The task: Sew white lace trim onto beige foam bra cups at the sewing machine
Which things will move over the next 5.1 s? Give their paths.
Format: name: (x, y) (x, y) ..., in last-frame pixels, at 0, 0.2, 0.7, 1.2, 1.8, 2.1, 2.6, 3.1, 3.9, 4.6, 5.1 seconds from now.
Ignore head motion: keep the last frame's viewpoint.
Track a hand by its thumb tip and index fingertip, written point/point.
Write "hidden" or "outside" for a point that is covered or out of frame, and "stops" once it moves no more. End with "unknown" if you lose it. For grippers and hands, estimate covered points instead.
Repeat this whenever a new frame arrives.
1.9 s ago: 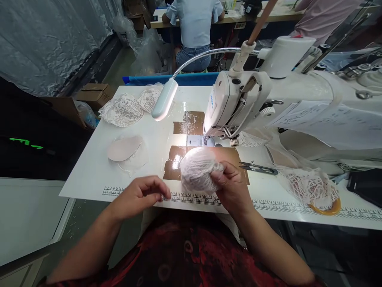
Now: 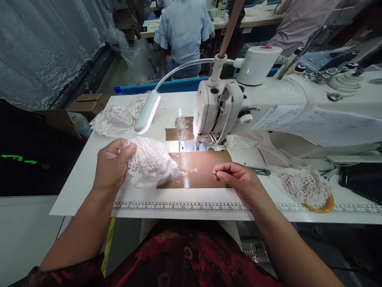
beige bra cup with white lace: (147, 163) (175, 150) (181, 152) (179, 146) (178, 143) (178, 142) (186, 181) (190, 180) (183, 166) (179, 165) (179, 165)
left hand: (145, 147)/(140, 154) (182, 152)/(179, 161) (200, 165)/(199, 168) (196, 155)/(200, 152) (193, 153)/(198, 146) (185, 152)/(192, 145) (185, 172)/(194, 166) (191, 168)/(198, 156) (187, 164)/(196, 158) (187, 161)/(186, 166) (187, 162)/(185, 166)
right hand: (216, 173)/(213, 171) (216, 166)/(211, 166) (207, 166)/(200, 166) (207, 160)/(199, 154) (209, 162)/(198, 154) (208, 163)/(198, 157) (209, 163)/(198, 161) (207, 162)/(199, 157) (212, 162)/(202, 158) (204, 172)/(201, 172) (216, 208)/(212, 210)

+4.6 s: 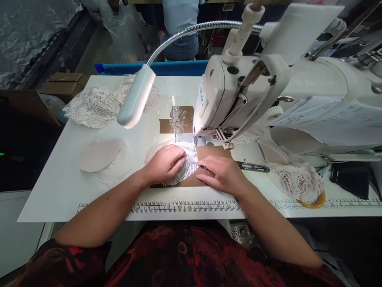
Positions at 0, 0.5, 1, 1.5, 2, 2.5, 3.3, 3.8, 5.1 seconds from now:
beige bra cup with white lace: (175, 162) (175, 162) (176, 161) (175, 159) (175, 158) (173, 158) (176, 153) (176, 144) (172, 138)
left hand: (184, 158)/(183, 163) (184, 159)/(182, 163) (186, 167)/(192, 167) (186, 170)/(196, 168) (187, 169)/(196, 163) (186, 165)/(195, 154) (183, 157)/(195, 147) (183, 149)/(194, 143) (183, 144)/(189, 137)
right hand: (203, 170)/(200, 170) (216, 211)/(211, 211) (209, 179)/(196, 173) (208, 178)/(196, 173) (208, 173)/(197, 167) (206, 173)/(197, 168) (206, 166)/(197, 159) (205, 158)/(196, 155) (205, 152)/(196, 146)

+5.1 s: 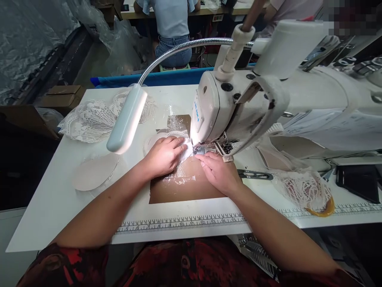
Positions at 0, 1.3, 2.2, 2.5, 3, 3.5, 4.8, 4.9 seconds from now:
beige bra cup with white lace: (169, 149) (176, 171) (176, 169) (176, 164) (177, 157) (174, 152) stops
left hand: (182, 155)/(188, 147) (192, 162)/(195, 156) (190, 168)/(194, 159) (189, 166)/(195, 158) (188, 165)/(196, 159) (188, 162)/(194, 154) (187, 169)/(193, 164) (187, 168)/(195, 163)
right hand: (205, 162)/(195, 156) (206, 165)/(196, 160) (203, 167)/(195, 161) (202, 165)/(195, 160) (202, 165)/(195, 158) (202, 165)/(193, 157) (202, 169)/(191, 165) (202, 169)/(192, 165)

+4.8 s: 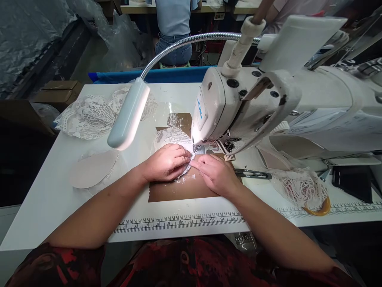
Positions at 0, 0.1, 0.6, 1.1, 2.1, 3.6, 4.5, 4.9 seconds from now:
left hand: (187, 168)/(193, 163) (187, 167)/(195, 161) (189, 170)/(196, 165) (188, 167)/(194, 160) (187, 169)/(187, 168) (191, 170)/(189, 170) (192, 166)/(192, 169) (191, 162)/(194, 159)
right hand: (202, 167)/(191, 164) (202, 168)/(192, 164) (205, 170)/(194, 165) (204, 163)/(194, 155) (204, 168)/(195, 165) (201, 167)/(192, 162) (203, 168)/(195, 164) (205, 161)/(195, 154)

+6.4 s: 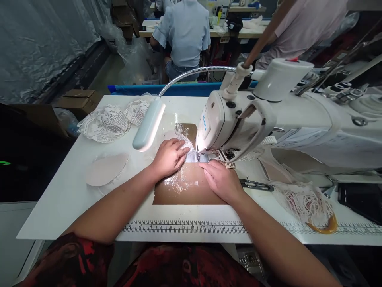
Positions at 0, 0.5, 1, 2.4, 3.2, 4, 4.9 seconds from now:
beige bra cup with white lace: (176, 146) (164, 149) (164, 141) stops
beige bra cup with white lace: (107, 171) (107, 171) (144, 204) (184, 189) (181, 180) (179, 176) (179, 175)
left hand: (186, 155)/(189, 151) (158, 153)/(152, 139) (138, 190)/(138, 183) (192, 175)/(197, 163) (194, 182)/(198, 171) (190, 175)/(195, 165) (191, 174)/(201, 169)

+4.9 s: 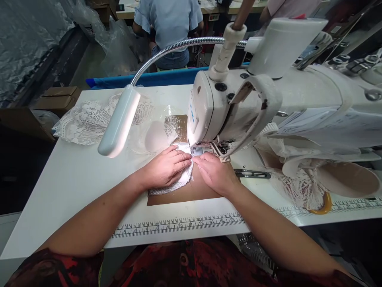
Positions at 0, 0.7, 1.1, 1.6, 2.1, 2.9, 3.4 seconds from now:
beige bra cup with white lace: (174, 171) (174, 169) (174, 169) (177, 168) (175, 163) (172, 156) (173, 156)
left hand: (185, 170)/(195, 164) (183, 167)/(188, 166) (184, 167)/(187, 166) (187, 166)/(192, 160) (186, 163)/(192, 155) (185, 173)/(190, 162) (185, 166)/(182, 168)
right hand: (202, 164)/(192, 159) (201, 167)/(192, 166) (201, 166)/(191, 161) stops

